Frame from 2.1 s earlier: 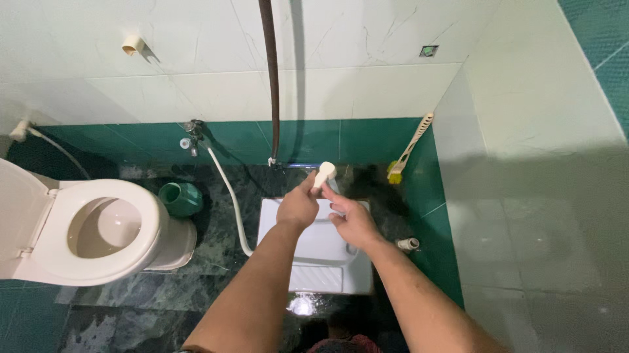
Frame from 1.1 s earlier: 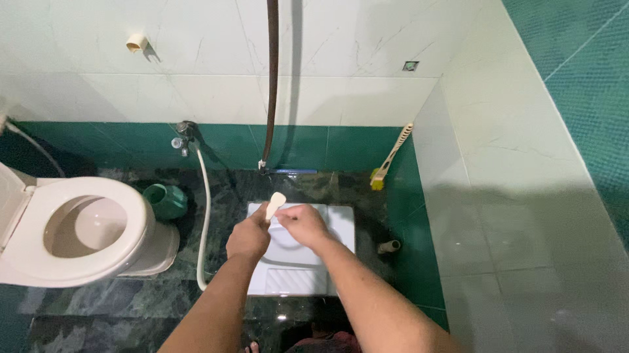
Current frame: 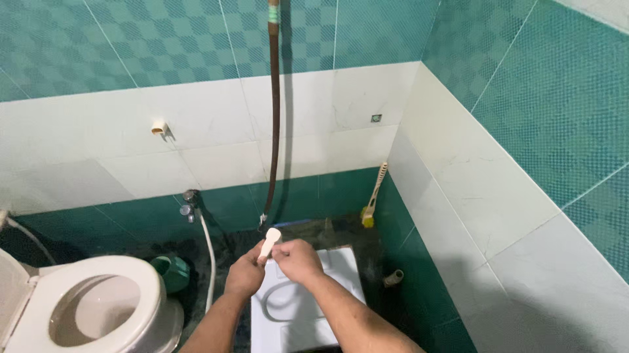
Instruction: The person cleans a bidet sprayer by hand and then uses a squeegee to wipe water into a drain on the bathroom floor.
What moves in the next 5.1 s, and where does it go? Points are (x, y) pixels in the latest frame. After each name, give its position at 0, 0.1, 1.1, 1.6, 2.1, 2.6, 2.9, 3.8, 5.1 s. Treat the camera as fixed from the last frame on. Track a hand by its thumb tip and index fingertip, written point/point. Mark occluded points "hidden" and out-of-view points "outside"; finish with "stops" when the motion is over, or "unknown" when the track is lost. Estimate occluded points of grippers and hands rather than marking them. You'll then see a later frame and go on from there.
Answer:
cream bidet sprayer with hose: (268, 244) (265, 243) (243, 264) (246, 286) (264, 282) (276, 264) (273, 258) (234, 269) (248, 279)
left hand: (264, 257)/(264, 240) (260, 258)/(259, 240) (233, 277)/(236, 258) (239, 296)/(242, 277) (258, 292)/(259, 275) (266, 278)/(270, 256) (264, 273)/(267, 252) (228, 280)/(234, 262) (234, 294)/(240, 276)
right hand: (274, 252)/(273, 250) (270, 253)/(269, 250) (246, 275)/(247, 271) (250, 291)/(254, 297) (269, 287)/(271, 290) (283, 272)/(280, 271) (277, 278)/(277, 263) (232, 282)/(236, 274) (251, 279)/(240, 278)

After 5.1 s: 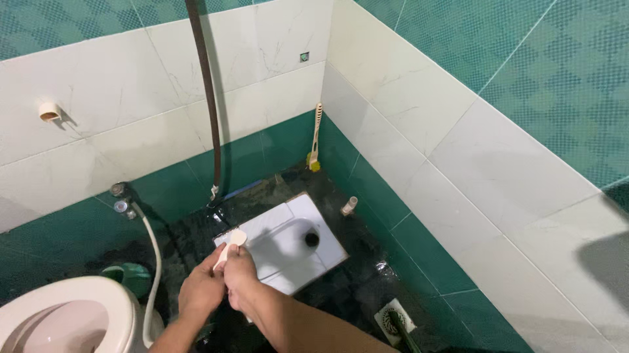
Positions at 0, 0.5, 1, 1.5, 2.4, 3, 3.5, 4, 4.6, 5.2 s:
cream bidet sprayer with hose: (231, 246) (231, 237) (218, 252) (180, 297) (202, 344) (221, 320) (237, 301) (259, 276) (265, 260) (258, 278)
left hand: (223, 262)/(222, 246) (227, 255)/(229, 239) (213, 266)/(217, 249) (175, 313)/(177, 294) outside/(200, 343) (215, 337)/(220, 319) (235, 317)/(237, 299) (257, 296)/(259, 276) (250, 280)/(257, 263) (246, 249)/(255, 240)
right hand: (234, 245)/(221, 249) (235, 238)/(228, 238) (222, 247)/(212, 249) (181, 299)/(180, 294) (201, 339)/(199, 343) (218, 317)/(226, 321) (235, 301)/(239, 305) (257, 276)/(258, 281) (264, 261)/(262, 263) (267, 269)/(256, 272)

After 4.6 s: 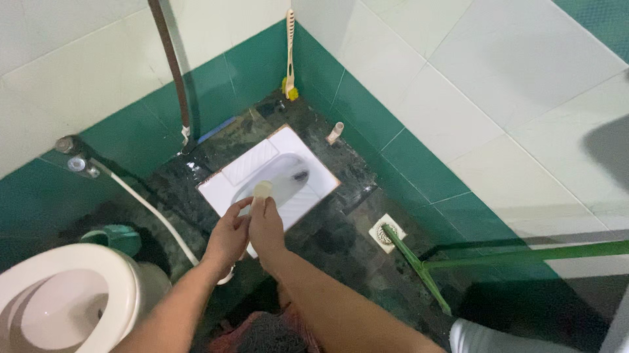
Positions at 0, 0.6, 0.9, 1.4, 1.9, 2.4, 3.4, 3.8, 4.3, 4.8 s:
cream bidet sprayer with hose: (260, 199) (257, 218) (241, 241) (256, 227) (251, 239) (270, 197) (246, 210) (219, 201) (194, 161) (179, 131)
left hand: (249, 221)/(252, 203) (234, 192)/(242, 182) (261, 174)/(266, 173) (263, 175)/(268, 167) (268, 165)/(273, 169) (261, 187)/(277, 200) (240, 224)/(244, 212) (212, 213)/(215, 208) (191, 178)/(199, 170) (184, 149)/(180, 137)
right hand: (260, 200)/(257, 203) (265, 208)/(253, 213) (250, 239)/(239, 235) (263, 225)/(251, 221) (251, 237)/(253, 232) (274, 193)/(270, 197) (270, 170)/(263, 173) (261, 182)/(259, 178) (200, 177)/(188, 186) (175, 152)/(170, 154)

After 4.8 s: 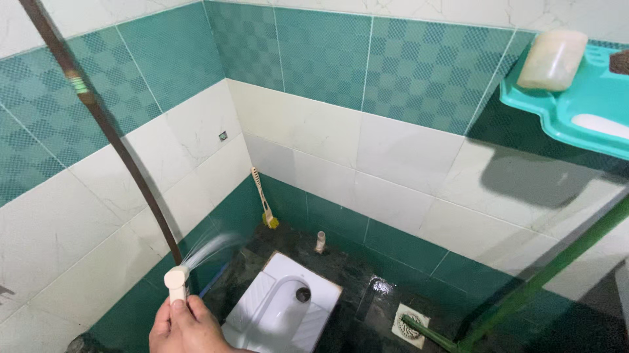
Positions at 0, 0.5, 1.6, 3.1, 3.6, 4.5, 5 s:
cream bidet sprayer with hose: (177, 287) (203, 254) (247, 243) (258, 242) (271, 232) (263, 243) (252, 254)
left hand: (183, 301)/(178, 292) (206, 271)/(204, 263) (245, 259)/(247, 257) (254, 256)/(261, 262) (271, 247)/(276, 250) (259, 257)/(268, 259) (246, 270)/(255, 269)
right hand: (175, 307)/(172, 310) (208, 263)/(204, 272) (250, 243)/(239, 256) (258, 244)/(250, 256) (267, 239)/(262, 247) (259, 250)/(254, 258) (247, 260)/(240, 269)

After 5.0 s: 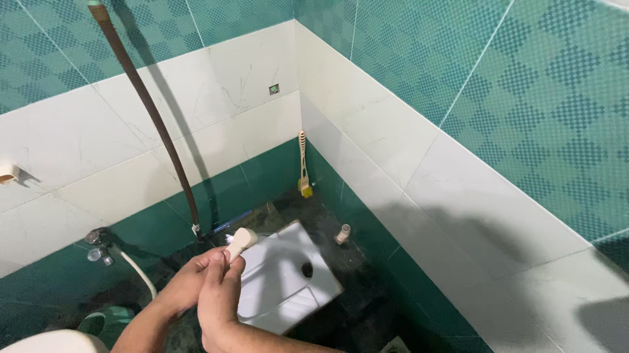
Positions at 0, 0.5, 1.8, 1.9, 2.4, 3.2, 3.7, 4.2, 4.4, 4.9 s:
cream bidet sprayer with hose: (238, 245) (243, 247) (147, 280) (150, 285) (152, 295) (176, 314) (188, 316) (203, 320) (212, 320) (227, 328)
left hand: (227, 258)/(240, 257) (232, 261)/(245, 262) (148, 297)/(162, 275) (150, 302)/(163, 278) (150, 313)/(166, 289) (166, 328)/(187, 308) (179, 326)/(199, 308) (189, 325)/(215, 315) (198, 328)/(221, 317) (216, 340)/(234, 321)
right hand: (220, 258)/(216, 259) (226, 259)/(223, 261) (113, 326)/(134, 313) (115, 329)/(137, 316) (115, 342)/(137, 331) outside/(152, 350) outside/(155, 347) (162, 349)/(172, 340) (172, 349)/(182, 338) outside/(198, 346)

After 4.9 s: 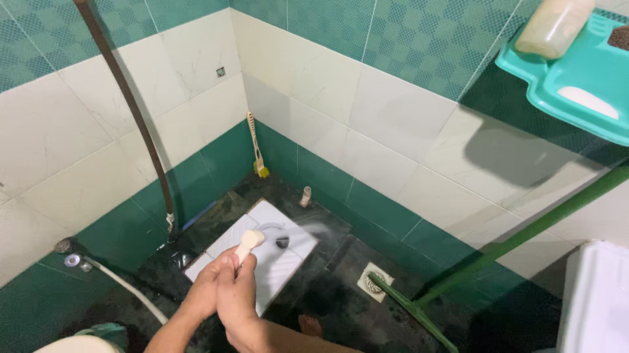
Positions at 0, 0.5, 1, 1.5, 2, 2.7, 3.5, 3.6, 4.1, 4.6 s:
cream bidet sprayer with hose: (247, 246) (235, 239) (189, 236) (194, 220) (193, 219) (172, 232) (172, 241) (173, 238) (159, 232) (91, 229)
left hand: (237, 263)/(247, 251) (229, 258)/(235, 243) (187, 255)/(189, 243) (198, 235)/(198, 226) (193, 232)/(192, 233) (179, 249)/(181, 245) (183, 253)/(185, 246) (183, 252)/(185, 244) (171, 244)/(174, 240) (112, 233)/(105, 229)
right hand: (228, 258)/(229, 258) (219, 255)/(223, 255) (179, 255)/(185, 248) (190, 232)/(188, 234) (190, 227)/(189, 239) (169, 237)/(175, 244) (170, 247)/(172, 257) (168, 245)/(170, 253) (154, 238)/(158, 246) (99, 227)/(107, 232)

